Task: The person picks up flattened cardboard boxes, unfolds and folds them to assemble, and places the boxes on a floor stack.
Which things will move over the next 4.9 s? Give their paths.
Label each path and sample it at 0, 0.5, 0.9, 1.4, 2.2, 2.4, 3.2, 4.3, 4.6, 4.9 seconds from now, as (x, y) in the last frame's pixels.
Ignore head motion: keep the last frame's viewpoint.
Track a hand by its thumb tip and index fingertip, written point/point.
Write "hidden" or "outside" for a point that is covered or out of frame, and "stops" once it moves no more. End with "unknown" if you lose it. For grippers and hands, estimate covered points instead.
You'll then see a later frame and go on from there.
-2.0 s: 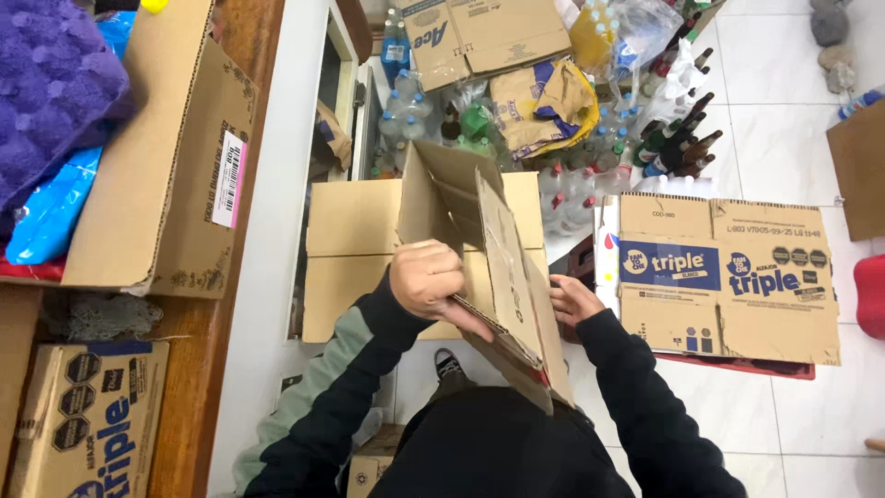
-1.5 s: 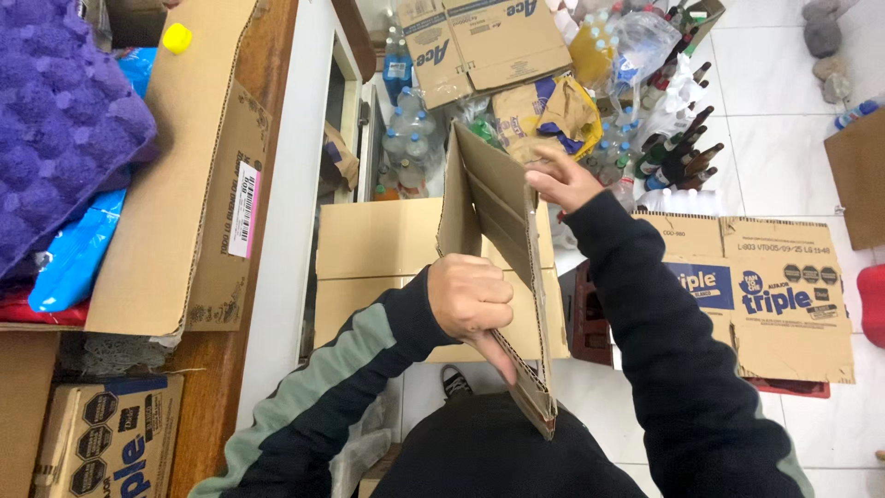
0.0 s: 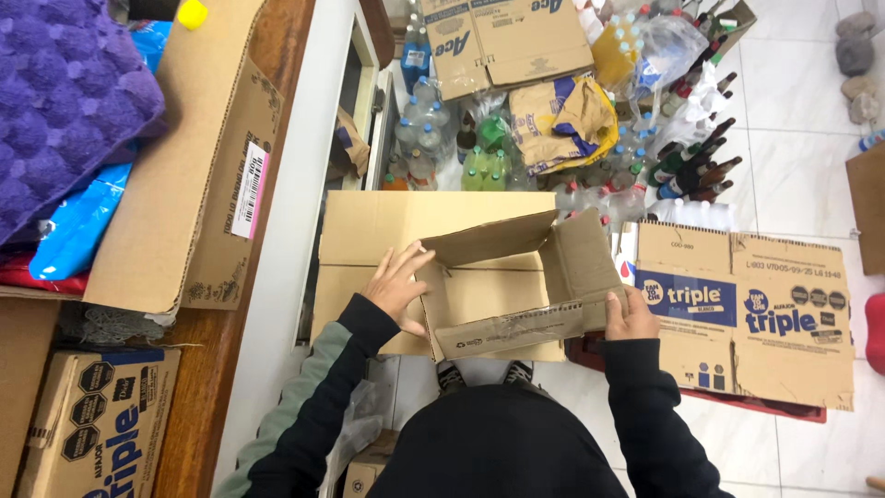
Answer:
small plain brown cardboard box: (514, 281) (508, 288) (506, 297) (501, 281) (501, 292) (504, 298) (494, 276) (487, 277) (485, 278) (478, 285)
left hand: (427, 338)/(428, 290) (444, 301)/(450, 265) (447, 293)/(451, 263) (441, 290)/(448, 263) (490, 331)/(494, 285) (459, 415)/(482, 333) (457, 308)/(451, 284) (476, 278)/(430, 235) (472, 280)/(426, 236) (459, 274)/(420, 243)
right hand: (613, 295)/(613, 288) (565, 324)/(582, 275) (556, 350)/(572, 269) (543, 319)/(509, 251) (561, 289)/(562, 237) (572, 281)/(561, 234) (562, 275)/(565, 226) (523, 285)/(529, 248) (521, 256)/(520, 204) (523, 252)/(519, 251)

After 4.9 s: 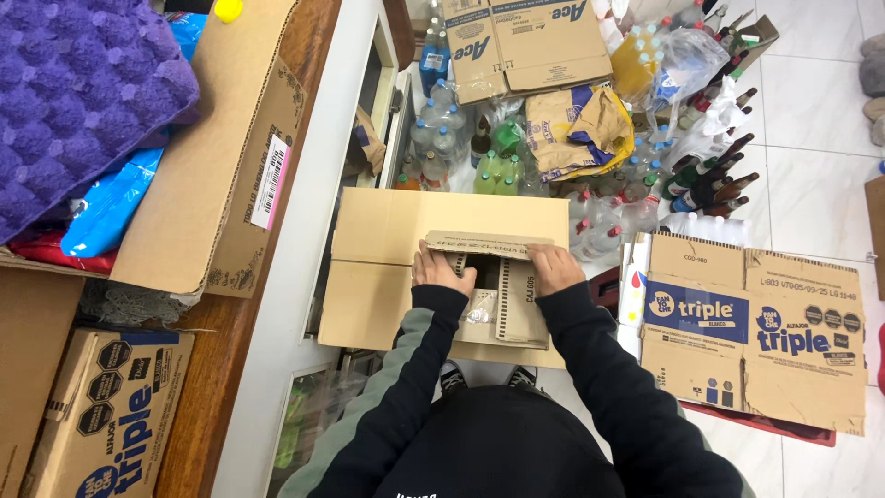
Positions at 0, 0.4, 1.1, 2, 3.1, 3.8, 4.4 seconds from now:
left hand: (468, 274)/(431, 241) (452, 264)/(435, 243) (464, 273)/(435, 237) (451, 281)/(428, 250) (440, 339)/(454, 313) (457, 320)/(450, 315) (460, 309)/(456, 271)
right hand: (533, 255)/(529, 255) (547, 248)/(539, 249) (525, 285)/(531, 273) (547, 274)/(555, 256) (540, 295)/(555, 277) (563, 309)/(559, 288) (547, 301)/(551, 272)

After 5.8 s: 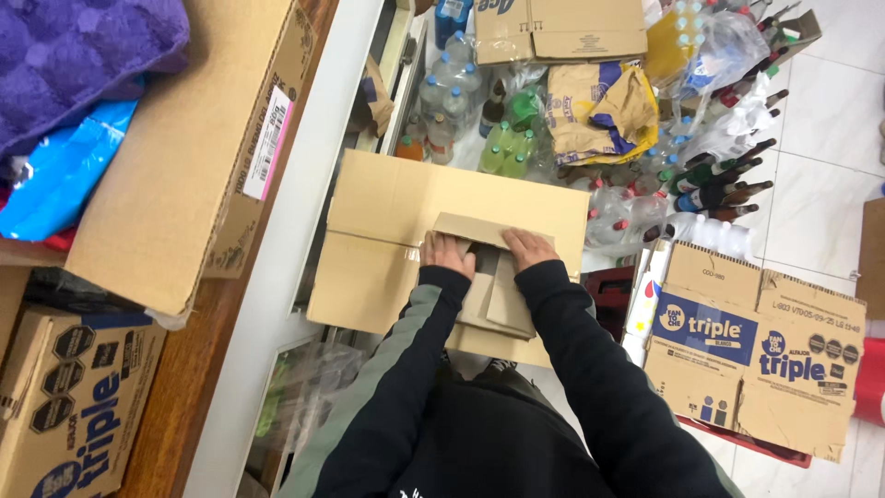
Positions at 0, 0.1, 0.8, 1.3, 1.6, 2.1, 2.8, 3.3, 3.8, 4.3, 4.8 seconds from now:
small plain brown cardboard box: (487, 274) (490, 275) (491, 275) (493, 280) (489, 281) (500, 328) (497, 491) outside outside outside outside
left hand: (468, 256)/(449, 228) (466, 255)/(447, 230) (443, 243)/(435, 232) (475, 270)/(462, 242) (457, 282)/(429, 258) (448, 363)/(417, 322) outside outside outside outside outside
right hand: (513, 250)/(502, 231) (515, 254)/(505, 235) (522, 255)/(511, 237) (514, 278)/(513, 253) (530, 276)/(545, 268) (560, 319)/(562, 295) (521, 429)/(511, 400) outside/(480, 483) outside/(430, 489) (432, 494)/(418, 471) (474, 481)/(461, 468)

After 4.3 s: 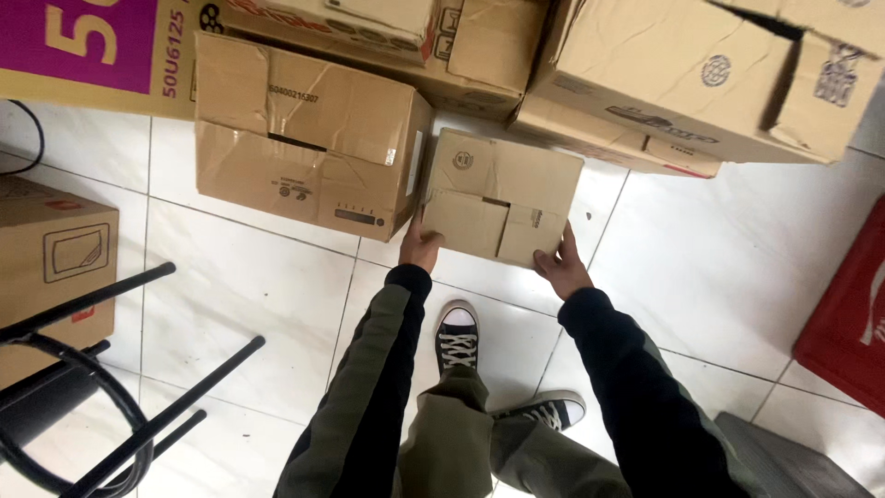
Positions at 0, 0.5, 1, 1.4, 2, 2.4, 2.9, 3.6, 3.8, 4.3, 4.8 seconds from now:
left hand: (440, 233)/(421, 203) (439, 285)/(432, 261) outside outside outside outside unknown
right hand: (534, 250)/(566, 216) (535, 323)/(546, 295) outside outside outside outside unknown

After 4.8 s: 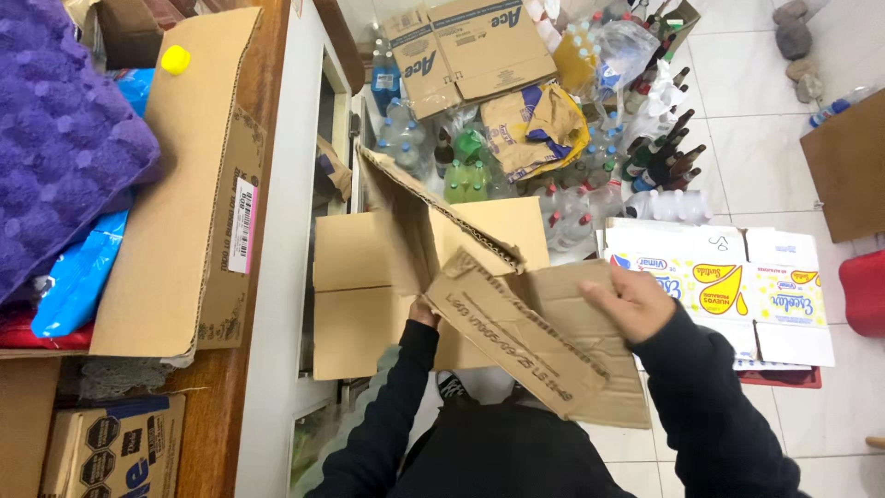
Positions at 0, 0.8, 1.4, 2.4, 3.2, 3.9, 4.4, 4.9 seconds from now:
brown cardboard box with blue 'triple' print: (484, 290) (493, 321) (494, 299) (496, 304) (508, 294) (504, 293) (491, 293) (490, 287)
left hand: (427, 281)/(440, 283) (395, 322)/(399, 311) (395, 313)/(394, 332) (429, 316)/(408, 269) (451, 423)/(472, 346) (456, 319)/(452, 296) (464, 288)/(440, 268) (469, 291)/(421, 248)
right hand: (586, 284)/(585, 282) (611, 265)/(611, 257) (595, 248)/(614, 211) (498, 333)/(484, 266) (538, 288)/(536, 245) (589, 291)/(601, 250) (515, 327)/(516, 300) (530, 287)/(533, 266)

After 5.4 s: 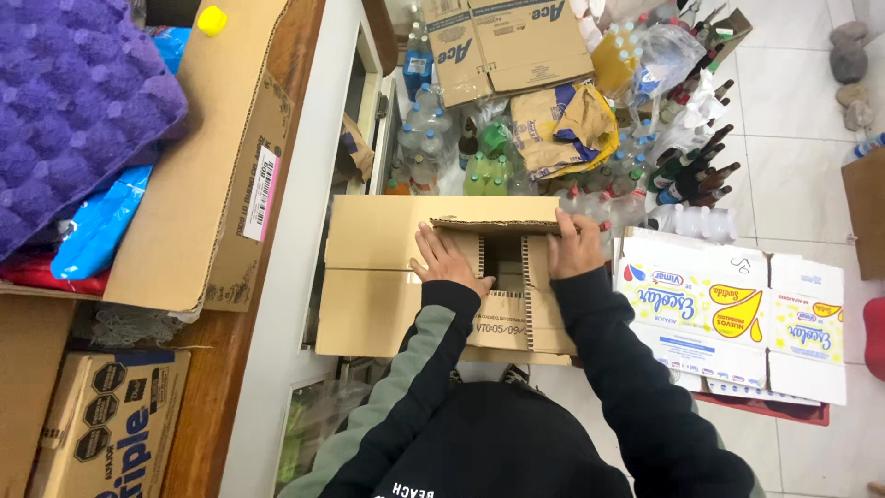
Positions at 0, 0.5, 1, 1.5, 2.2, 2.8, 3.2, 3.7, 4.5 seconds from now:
brown cardboard box with blue 'triple' print: (501, 284) (493, 282) (487, 283) (501, 286) (495, 255) (503, 246) (491, 269) stops
left hand: (488, 285)/(440, 234) (482, 266)/(444, 237) (422, 239)/(425, 253) (479, 282)/(458, 234) (442, 266)/(417, 236) (438, 312)/(433, 259) (427, 333)/(428, 291) (453, 317)/(453, 294) (452, 301)/(442, 280)
right hand: (550, 234)/(560, 210) (551, 241)/(553, 231) (554, 245)/(551, 248) (544, 276)/(551, 262) (552, 282)/(562, 243) (564, 295)/(561, 275) (555, 288)/(554, 281) (543, 294)/(561, 265) (563, 297)/(567, 272)

